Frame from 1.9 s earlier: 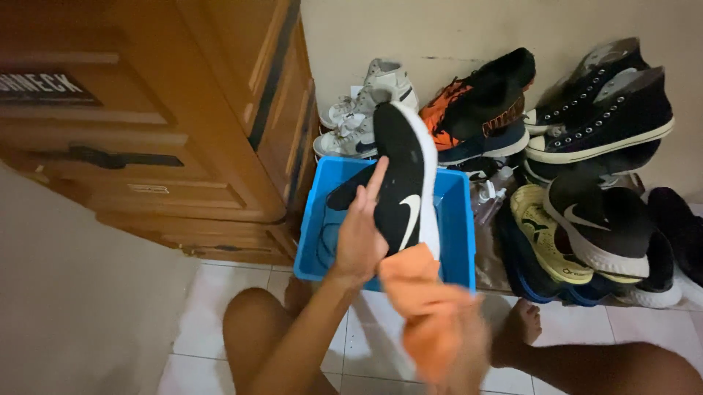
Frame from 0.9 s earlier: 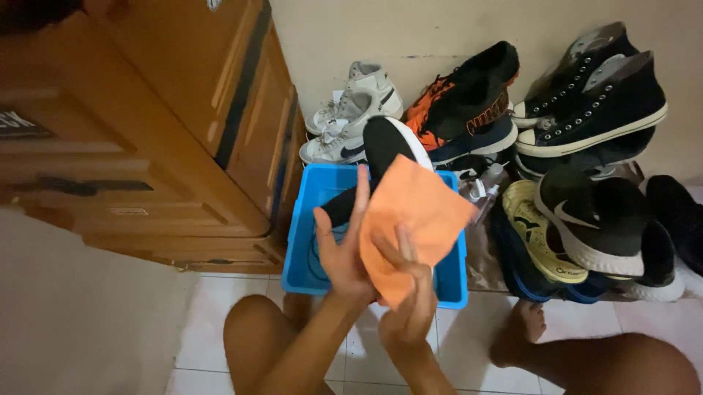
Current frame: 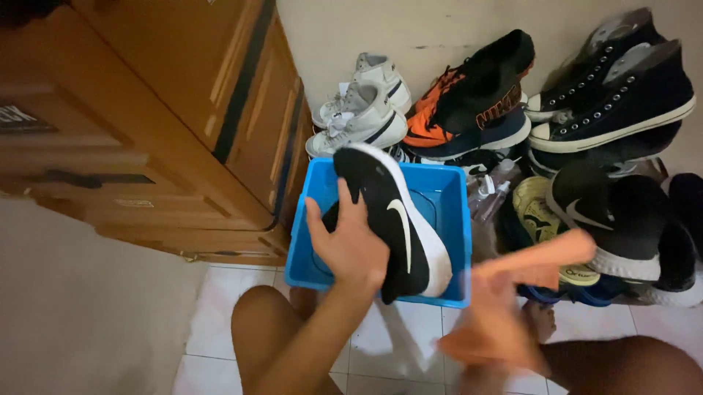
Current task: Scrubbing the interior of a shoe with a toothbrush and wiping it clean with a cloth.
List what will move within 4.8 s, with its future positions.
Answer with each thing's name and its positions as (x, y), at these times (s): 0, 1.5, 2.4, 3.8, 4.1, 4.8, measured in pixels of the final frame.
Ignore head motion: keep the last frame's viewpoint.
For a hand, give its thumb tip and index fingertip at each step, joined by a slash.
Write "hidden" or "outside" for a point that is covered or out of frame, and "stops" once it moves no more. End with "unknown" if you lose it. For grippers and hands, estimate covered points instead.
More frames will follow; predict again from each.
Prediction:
black Nike running shoe with white sole: (395, 225) (399, 238) (416, 213) (393, 230) (421, 249) (425, 211)
orange cloth: (511, 294) (445, 175) (628, 206) (538, 293) (459, 281) (517, 221)
left hand: (311, 203)/(358, 170) (392, 211)/(410, 197) (371, 193)/(393, 173) (314, 190)/(365, 170) (335, 197)/(386, 183) (408, 231)/(422, 226)
right hand: (401, 327)/(401, 280) (407, 205)/(428, 140) (694, 219)/(682, 167) (578, 293)/(488, 261) (468, 289)/(440, 275) (499, 248)/(482, 248)

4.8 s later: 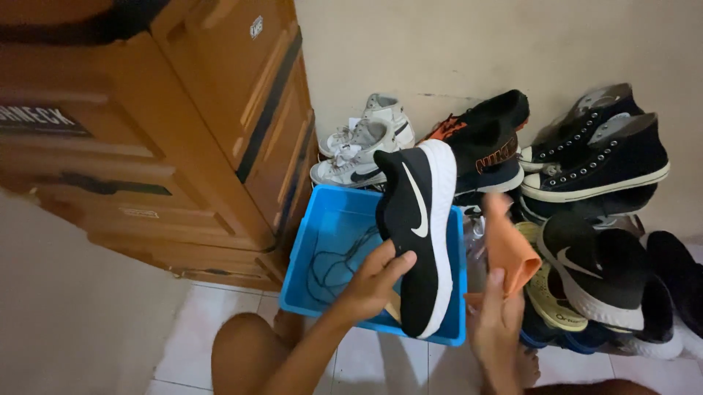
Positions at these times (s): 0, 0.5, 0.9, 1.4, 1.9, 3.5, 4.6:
black Nike running shoe with white sole: (423, 236) (395, 216) (386, 224) (403, 228) (428, 243) (408, 235) (383, 223)
orange cloth: (507, 250) (416, 262) (401, 341) (488, 315) (538, 259) (490, 293) (409, 219)
left hand: (407, 254)/(419, 250) (366, 223)/(380, 228) (362, 209)/(383, 202) (370, 216)/(387, 205) (404, 242)/(410, 243) (340, 232)/(392, 228) (317, 231)/(369, 215)
right hand: (491, 275)/(474, 274) (395, 318)/(378, 266) (401, 374)/(402, 337) (532, 315)/(514, 283) (527, 248)/(529, 229) (533, 247)/(515, 245) (410, 257)/(410, 224)

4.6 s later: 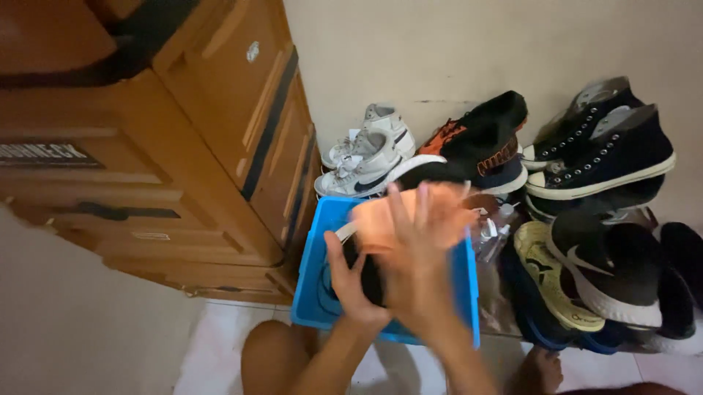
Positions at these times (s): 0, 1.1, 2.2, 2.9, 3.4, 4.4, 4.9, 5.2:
black Nike running shoe with white sole: (390, 225) (393, 218) (384, 233) (381, 238) (396, 242) (371, 282) (386, 273) (398, 261)
orange cloth: (415, 219) (559, 226) (432, 225) (487, 308) (506, 229) (444, 251) (462, 222) (583, 182)
left hand: (325, 235)/(376, 218) (320, 218)/(388, 196) (325, 212)/(387, 207) (341, 226)/(388, 214) (411, 251)/(410, 247) (409, 244)/(424, 247) (413, 234)/(436, 232) (403, 217)/(407, 243)
right hand: (418, 257)/(416, 224) (569, 260)/(565, 241) (435, 275)/(440, 268) (468, 334)/(471, 299) (475, 234)/(482, 221) (425, 285)/(407, 260) (456, 254)/(439, 245) (564, 176)/(566, 158)

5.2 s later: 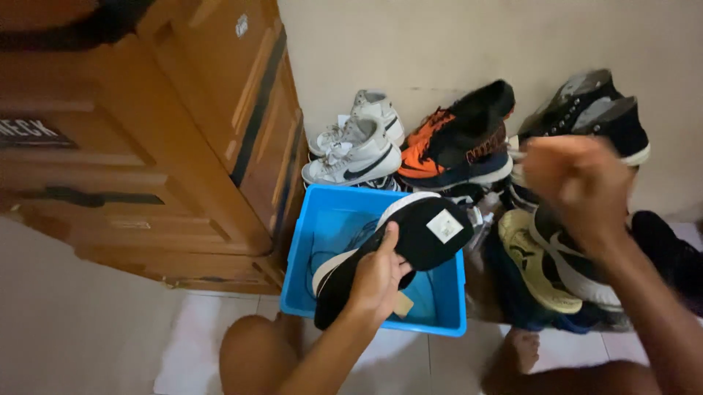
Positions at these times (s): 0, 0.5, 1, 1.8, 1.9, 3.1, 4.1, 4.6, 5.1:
black Nike running shoe with white sole: (390, 250) (376, 240) (402, 249) (389, 255) (381, 248) (437, 246) (403, 235) (407, 233) (414, 236)
orange cloth: (571, 170) (416, 260) (538, 166) (488, 275) (484, 280) (472, 282) (484, 251) (428, 265) (428, 262)
left hand: (396, 205)/(398, 232) (403, 245)/(414, 261) (399, 210)/(411, 227) (367, 228)/(386, 224) (364, 231)/(385, 226) (418, 225)/(400, 183) (386, 209)/(379, 198) (396, 225)/(386, 213) (403, 235)/(391, 218)
right hand: (553, 164)/(555, 147) (419, 243)/(418, 226) (531, 154)/(547, 138) (494, 264)/(498, 250) (491, 262)/(492, 252) (462, 283)/(461, 245) (465, 272)/(502, 234) (437, 285)/(444, 249) (433, 276)/(423, 259)

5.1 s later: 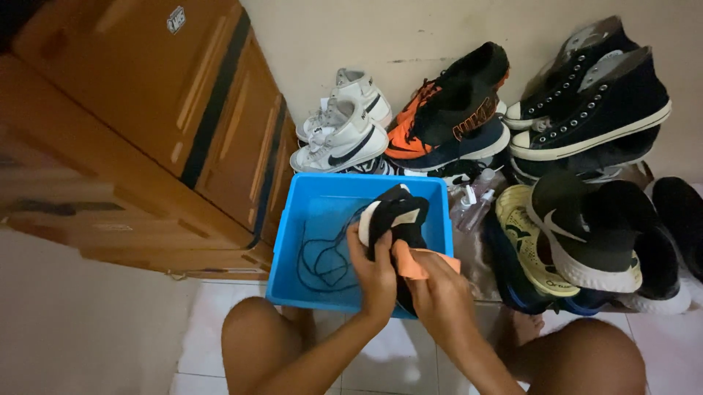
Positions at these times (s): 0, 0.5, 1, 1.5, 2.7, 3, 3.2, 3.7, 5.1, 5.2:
black Nike running shoe with white sole: (398, 236) (397, 240) (398, 237) (396, 238) (368, 225) (367, 225) (373, 223) (407, 228) (441, 251) (441, 252)
orange cloth: (415, 262) (417, 262) (427, 293) (410, 272) (390, 311) (385, 304) (392, 289) (444, 300) (488, 303) (482, 305)
left hand: (385, 236)/(373, 217) (383, 234)/(371, 217) (394, 238)/(377, 216) (378, 224)/(371, 209) (338, 204)/(340, 201) (344, 208)/(340, 204) (353, 202)/(353, 201) (381, 216)/(388, 199) (422, 241)/(410, 204) (421, 241)/(411, 206)
right hand: (420, 278)/(411, 259) (423, 278)/(415, 258) (429, 279)/(415, 267) (406, 290)/(387, 256) (402, 303)/(386, 287) (382, 303)/(381, 261) (394, 284)/(393, 256) (449, 269)/(434, 238) (475, 264)/(463, 257) (473, 268)/(464, 251)

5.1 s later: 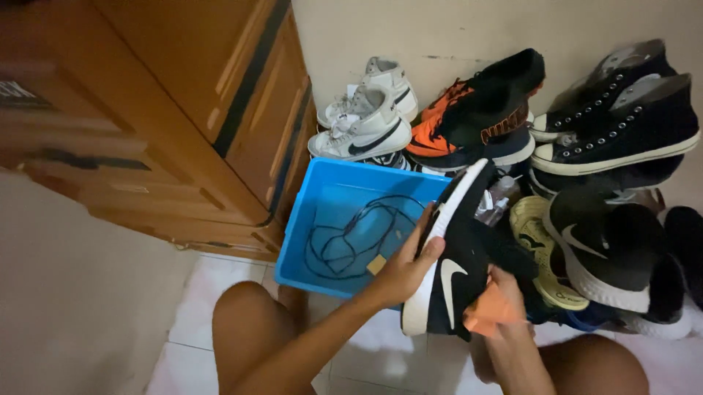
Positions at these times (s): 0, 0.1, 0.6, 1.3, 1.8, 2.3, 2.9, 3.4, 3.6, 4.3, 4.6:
black Nike running shoe with white sole: (456, 252) (454, 254) (425, 237) (422, 230) (422, 237) (431, 244) (441, 236) (424, 210) (376, 180) (398, 238) (414, 248)
orange cloth: (490, 309) (485, 311) (438, 331) (436, 324) (435, 311) (450, 305) (482, 280) (476, 263) (523, 281) (440, 291) (448, 306)
left hand: (439, 240)/(428, 203) (437, 241)/(428, 205) (409, 216)/(408, 193) (405, 205)/(417, 203) (410, 210)/(418, 203) (420, 217)/(428, 215) (424, 217)/(422, 204) (403, 206)/(398, 193) (359, 183)/(352, 158) (387, 206)/(407, 219) (401, 219)/(412, 227)
right hand: (481, 270)/(469, 262) (480, 273)/(473, 256) (437, 300)/(436, 313) (446, 304)/(443, 280) (430, 315)/(426, 305) (449, 303)/(437, 308) (485, 264)/(471, 294) (481, 266)/(470, 274) (541, 259)/(529, 284) (434, 305)/(428, 290) (434, 296)/(432, 271)

